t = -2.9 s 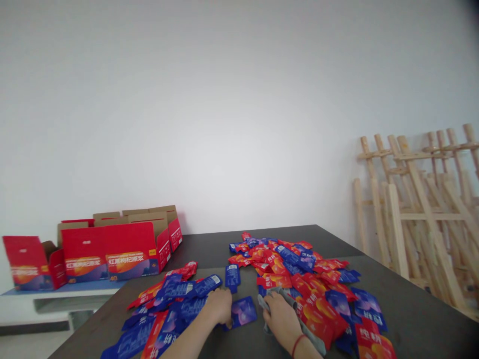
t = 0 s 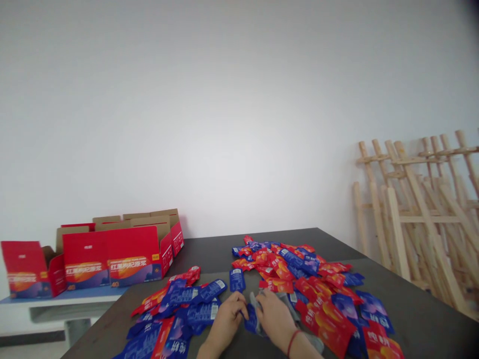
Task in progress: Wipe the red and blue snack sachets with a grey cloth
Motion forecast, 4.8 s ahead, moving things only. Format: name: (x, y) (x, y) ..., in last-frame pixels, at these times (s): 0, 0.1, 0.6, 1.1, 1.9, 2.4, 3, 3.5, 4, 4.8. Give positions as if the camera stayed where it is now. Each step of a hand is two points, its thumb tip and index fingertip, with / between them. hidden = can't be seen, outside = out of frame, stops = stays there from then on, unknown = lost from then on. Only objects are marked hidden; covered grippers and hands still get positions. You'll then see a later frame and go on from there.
grey cleaning cloth: (283, 312) (284, 321) (293, 313) (295, 318) (294, 315) (283, 322) (305, 318) (278, 321) (283, 314) (290, 304)
blue snack sachet: (251, 319) (247, 327) (209, 295) (171, 295) (179, 294) stops
blue snack sachet: (237, 280) (237, 280) (237, 280) (237, 280) (241, 279) (243, 331) (260, 323) (249, 315) (258, 310) (251, 302)
left hand: (240, 317)/(248, 322) (239, 321)/(248, 325) (199, 291)/(206, 296) (197, 293)/(199, 298) (237, 287)/(240, 290) (252, 330)/(251, 330) (243, 327)/(245, 322) (244, 321)/(246, 319) (242, 307)/(241, 311) (240, 308)/(246, 309)
right hand: (262, 305)/(257, 303) (255, 316)/(249, 314) (275, 318)/(269, 316) (273, 320)/(268, 316) (275, 323)/(267, 316) (257, 328)/(248, 320) (284, 315)/(280, 316) (256, 330)/(245, 316) unknown

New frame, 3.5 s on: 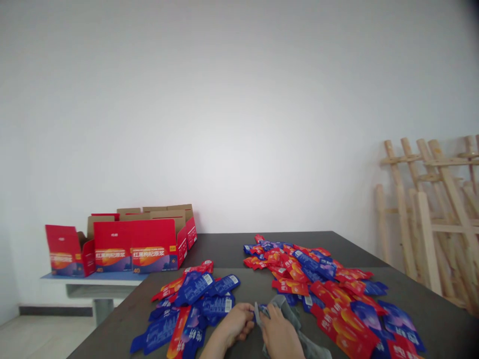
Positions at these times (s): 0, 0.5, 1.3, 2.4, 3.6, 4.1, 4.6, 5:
grey cleaning cloth: (290, 321) (296, 315) (303, 305) (315, 318) (313, 329) (306, 318) (307, 321) (308, 324)
blue snack sachet: (261, 312) (270, 308) (263, 300) (272, 320) (191, 291) stops
red snack sachet: (255, 263) (255, 263) (255, 263) (255, 263) (255, 263) (255, 263) (259, 280) (264, 298)
left hand: (256, 317)/(257, 315) (254, 303)/(253, 307) (252, 304)/(258, 305) (245, 316)/(255, 325) (173, 288)/(176, 295) (250, 273)/(249, 266) unknown

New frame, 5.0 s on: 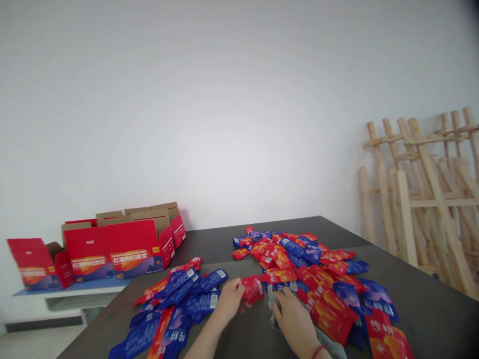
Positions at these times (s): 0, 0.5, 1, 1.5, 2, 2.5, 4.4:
grey cleaning cloth: (293, 311) (287, 311) (286, 302) (289, 304) (278, 303) (286, 302) (299, 310)
red snack sachet: (251, 290) (249, 309) (256, 315) (252, 308) (253, 298) (251, 310) (186, 273)
left hand: (245, 285)/(249, 292) (248, 296)/(252, 307) (243, 301)/(250, 308) (244, 295)/(245, 303) (246, 306)/(245, 313) (243, 312)/(243, 316) (176, 277)/(176, 279)
right hand: (278, 301)/(272, 297) (261, 307)/(253, 300) (273, 301)/(269, 299) (275, 312)/(269, 307) (266, 303)/(259, 296) (265, 304)/(262, 304) (279, 309)/(273, 306)

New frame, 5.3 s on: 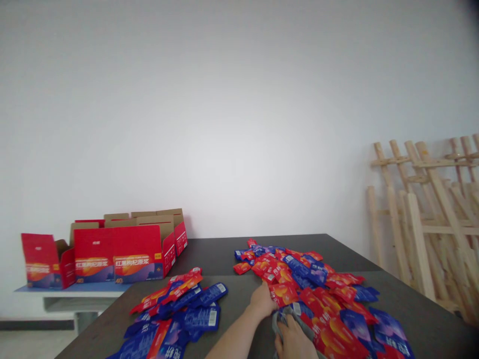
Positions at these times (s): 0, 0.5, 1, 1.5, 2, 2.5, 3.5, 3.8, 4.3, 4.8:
grey cleaning cloth: (295, 324) (294, 330) (292, 335) (301, 330) (294, 339) (308, 334) (302, 335) (289, 339) (303, 340) (302, 339)
red snack sachet: (283, 294) (258, 332) (254, 336) (261, 332) (255, 330) (264, 330) (263, 319) (251, 339) (261, 340) (262, 336)
left hand: (279, 309)/(274, 288) (249, 321)/(247, 331) (249, 336)/(253, 339) (248, 331)/(253, 332) (251, 318)/(250, 330) (251, 316)/(250, 327) (243, 320)/(247, 323) (243, 336)/(252, 345) (240, 336)/(249, 343) (240, 323)/(244, 330)
right hand: (282, 337)/(276, 333) (277, 326)/(271, 314) (267, 330)/(261, 319) (288, 324)/(286, 327) (270, 346)/(260, 323) (285, 329)/(279, 323) (292, 323)/(288, 326) (262, 333)/(256, 328) (276, 338)/(271, 330) unknown

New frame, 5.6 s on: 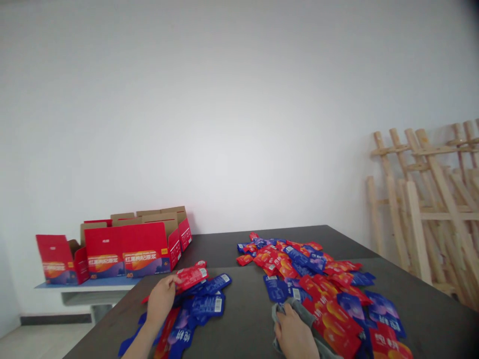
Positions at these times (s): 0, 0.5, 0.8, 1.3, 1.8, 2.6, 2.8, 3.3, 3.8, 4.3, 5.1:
grey cleaning cloth: (301, 319) (300, 318) (302, 319) (302, 320) (291, 319) (293, 322) (304, 319) (294, 314) (303, 310) (282, 314) (284, 315)
red snack sachet: (190, 278) (195, 342) stops
blue snack sachet: (275, 288) (275, 288) (281, 288) (260, 285) (254, 312) (258, 310) (267, 313) (259, 313) (268, 310) (253, 307) (251, 305)
left hand: (172, 284)/(180, 285) (261, 309)/(268, 287) (277, 299)/(279, 294) (257, 287)/(260, 286) (262, 312)/(265, 312) (257, 309)/(261, 317) (256, 309)/(260, 315) (257, 308)/(264, 315) (253, 306)/(260, 307) (250, 306)/(254, 317) (241, 302)/(248, 310)
right hand: (280, 323)/(275, 321) (281, 323)/(275, 321) (284, 321)/(280, 323) (284, 319)/(279, 319) (270, 323)/(258, 309) (267, 325)/(259, 309) (288, 320)/(281, 312) (269, 314)/(260, 301) (291, 307)/(288, 310) (260, 311)/(253, 310) (264, 318)/(255, 308)

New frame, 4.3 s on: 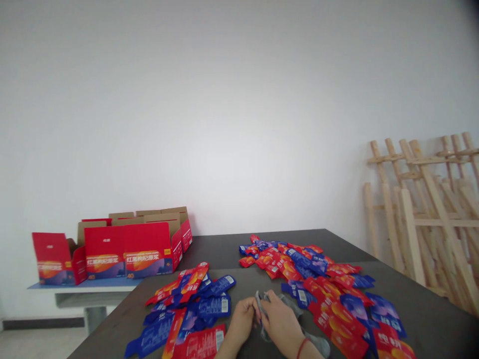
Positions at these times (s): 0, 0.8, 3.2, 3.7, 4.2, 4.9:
grey cleaning cloth: (288, 314) (289, 315) hidden (281, 314) (282, 316) (293, 327)
bunch of red and blue sachets: (267, 260) (267, 260) hidden hidden (274, 288) (276, 306)
left hand: (256, 306)/(260, 317) (247, 302)/(254, 310) unknown

